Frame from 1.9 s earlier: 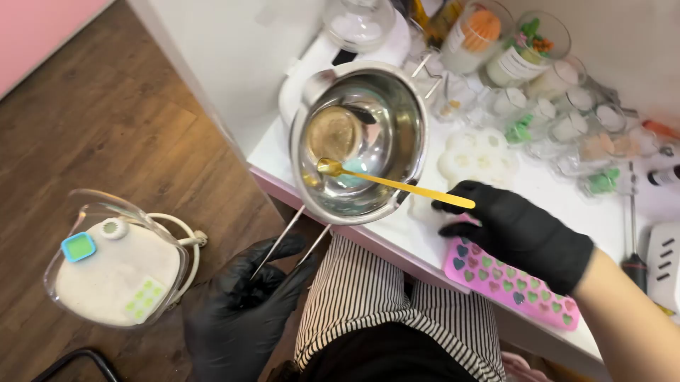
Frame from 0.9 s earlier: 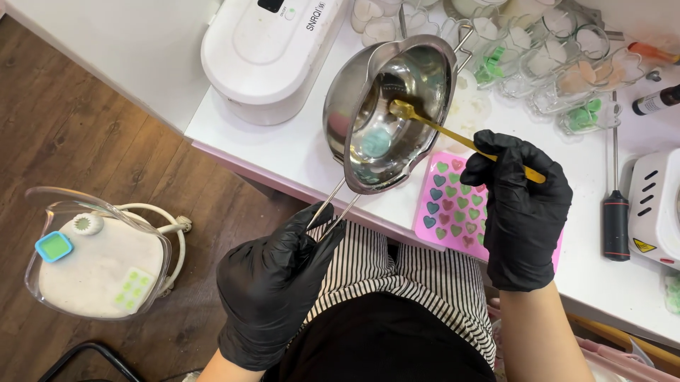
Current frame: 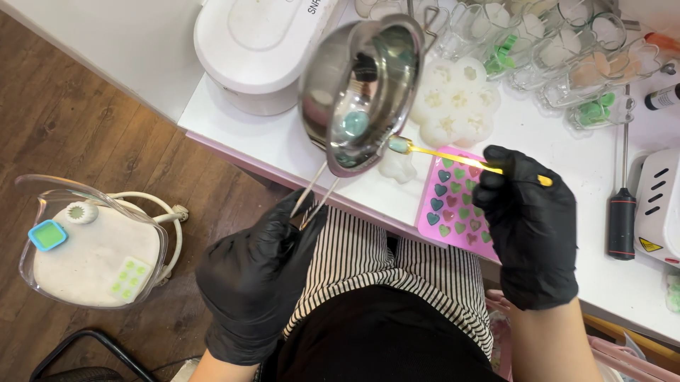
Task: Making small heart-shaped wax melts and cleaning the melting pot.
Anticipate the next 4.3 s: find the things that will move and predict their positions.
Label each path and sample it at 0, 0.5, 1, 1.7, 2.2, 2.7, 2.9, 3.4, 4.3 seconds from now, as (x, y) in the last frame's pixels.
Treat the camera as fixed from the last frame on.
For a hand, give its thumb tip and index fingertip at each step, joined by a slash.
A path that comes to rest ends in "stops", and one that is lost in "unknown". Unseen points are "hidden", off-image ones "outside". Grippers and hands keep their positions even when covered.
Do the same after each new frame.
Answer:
stainless steel melting pot: (361, 93) (355, 89) (371, 92) (382, 90) (336, 81) (344, 83) (345, 84) (379, 88) (344, 88)
long gold spoon: (470, 162) (477, 188) (476, 157) (436, 148) (470, 162) (465, 173) (474, 164) (452, 133) (486, 178)
left hand: (316, 215)/(298, 188) (311, 214)/(289, 188) (315, 214)/(300, 185) (321, 215)/(309, 185) (297, 202)/(277, 179) (303, 203)/(285, 179) (303, 202)/(285, 177) (313, 218)/(300, 192) (295, 209)/(280, 185)
right hand: (518, 165)/(496, 157) (509, 196)/(504, 181) (529, 164)/(509, 155) (474, 144)/(454, 140) (511, 162)/(492, 157) (493, 176)/(483, 167) (519, 163)/(498, 158) (488, 142)/(485, 129) (533, 179)/(515, 172)

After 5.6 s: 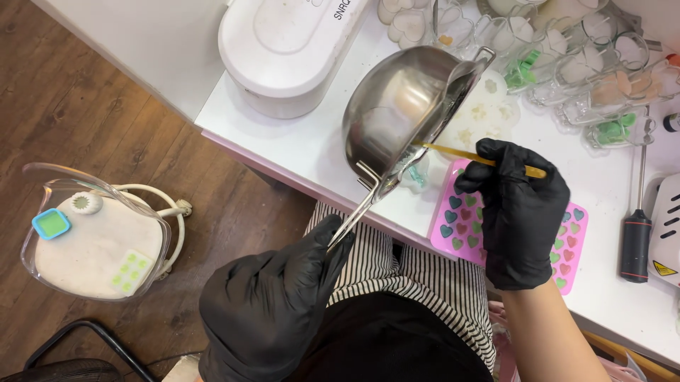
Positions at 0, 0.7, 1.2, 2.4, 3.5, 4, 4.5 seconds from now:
stainless steel melting pot: (410, 117) (372, 106) (372, 107) (419, 114) (424, 114) (380, 102) (376, 108)
long gold spoon: (476, 158) (501, 179) (478, 196) (490, 156) (458, 173) (485, 192) (467, 198)
left hand: (331, 236)/(320, 218) (313, 227)/(294, 200) (314, 224)/(298, 200) (332, 238)/(323, 209) (338, 231)/(329, 209) (315, 223)/(298, 198) (310, 228)/(295, 203)
right hand: (507, 153)/(486, 149) (553, 182)/(537, 174) (508, 210)/(509, 212) (528, 171)/(523, 161) (500, 172)/(474, 168) (525, 206)/(512, 207) (488, 216)/(487, 211)

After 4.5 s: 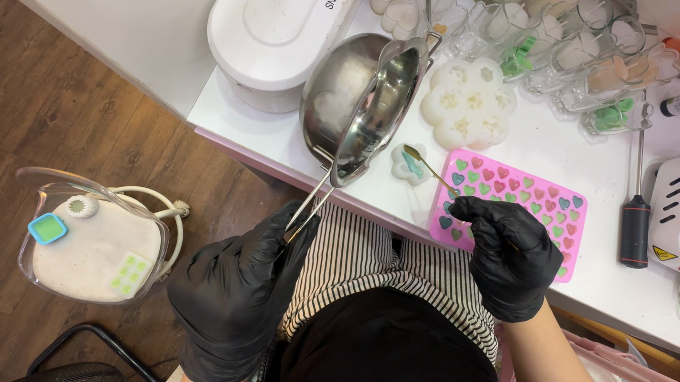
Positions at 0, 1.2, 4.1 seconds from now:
stainless steel melting pot: (363, 105) outside hidden
long gold spoon: (457, 194) outside hidden
left hand: (299, 228)/(283, 202) (654, 198)/(642, 225) (443, 208)/(441, 138)
right hand: (477, 212)/(476, 207) outside unknown

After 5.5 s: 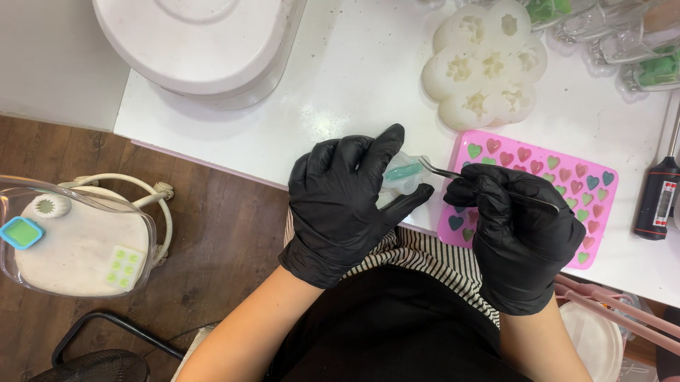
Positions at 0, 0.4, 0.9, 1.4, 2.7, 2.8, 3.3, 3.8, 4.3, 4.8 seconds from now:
curved metal tweezers: (489, 188) (484, 191) (479, 197) (478, 198) (521, 230) (515, 227) (535, 233) (509, 242) (516, 250) (511, 252)
small translucent silicone mold: (402, 172) (403, 173) (403, 172) (404, 170) (425, 166) stops
left hand: (422, 189)/(395, 127) (424, 189)/(396, 128) (420, 189)/(397, 125) (422, 187)/(397, 126) (415, 192)/(411, 160) (414, 192)/(412, 161) (411, 194)/(410, 163) (410, 195)/(409, 161) (435, 242)/(430, 212) (448, 230)/(452, 221)
right hand: (483, 180)/(484, 181) (474, 185)/(481, 179) (472, 189)/(482, 184) (472, 189)/(487, 184) (500, 222)/(533, 220) (497, 218)/(524, 216) (508, 223)/(547, 221) (491, 238)/(515, 229) (504, 242)/(517, 229) (506, 250)/(528, 240)

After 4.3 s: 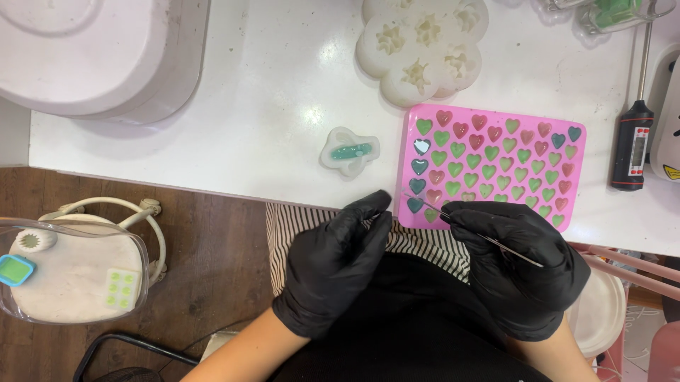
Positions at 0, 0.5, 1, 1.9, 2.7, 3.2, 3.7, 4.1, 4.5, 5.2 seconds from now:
curved metal tweezers: (474, 230) (470, 233) (469, 233) (471, 233) (474, 230) (484, 224) (467, 154) (455, 132) (458, 127) (483, 117)
left hand: (390, 230)/(380, 199) (406, 215)/(413, 205) (406, 214)/(412, 209) (409, 214)/(412, 209) (408, 211)/(411, 204) (409, 211)/(411, 206) (382, 218)/(367, 195) (380, 173)/(339, 111) (377, 167)/(336, 107) (375, 164)/(338, 103)
right hand: (463, 222)/(472, 208) (467, 230)/(484, 218) (467, 229)/(477, 212) (472, 226)/(484, 209) (476, 228)/(492, 220) (478, 221)/(502, 208) (459, 157)/(472, 153) (446, 128)/(457, 115) (450, 121)/(459, 103) (471, 111)/(473, 85)

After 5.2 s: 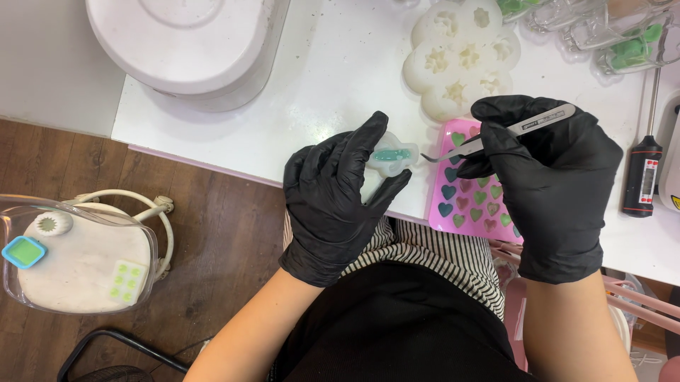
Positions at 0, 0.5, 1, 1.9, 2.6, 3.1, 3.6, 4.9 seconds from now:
curved metal tweezers: (499, 135) (483, 131) (582, 236) (516, 245) (509, 247) (504, 257) (515, 254) (468, 194)
left hand: (401, 172)/(377, 115) (404, 174)/(382, 119) (426, 233)/(418, 210) (439, 246)/(431, 227) (438, 245)/(431, 226) (437, 242)/(429, 225) (435, 243)/(427, 219) (408, 183)/(382, 116)
right hand: (490, 130)/(492, 109) (476, 126)/(479, 105) (571, 225)/(601, 227) (499, 234)/(537, 240) (497, 240)/(525, 239) (496, 245)/(516, 247) (501, 238)/(512, 236) (479, 193)/(471, 184)

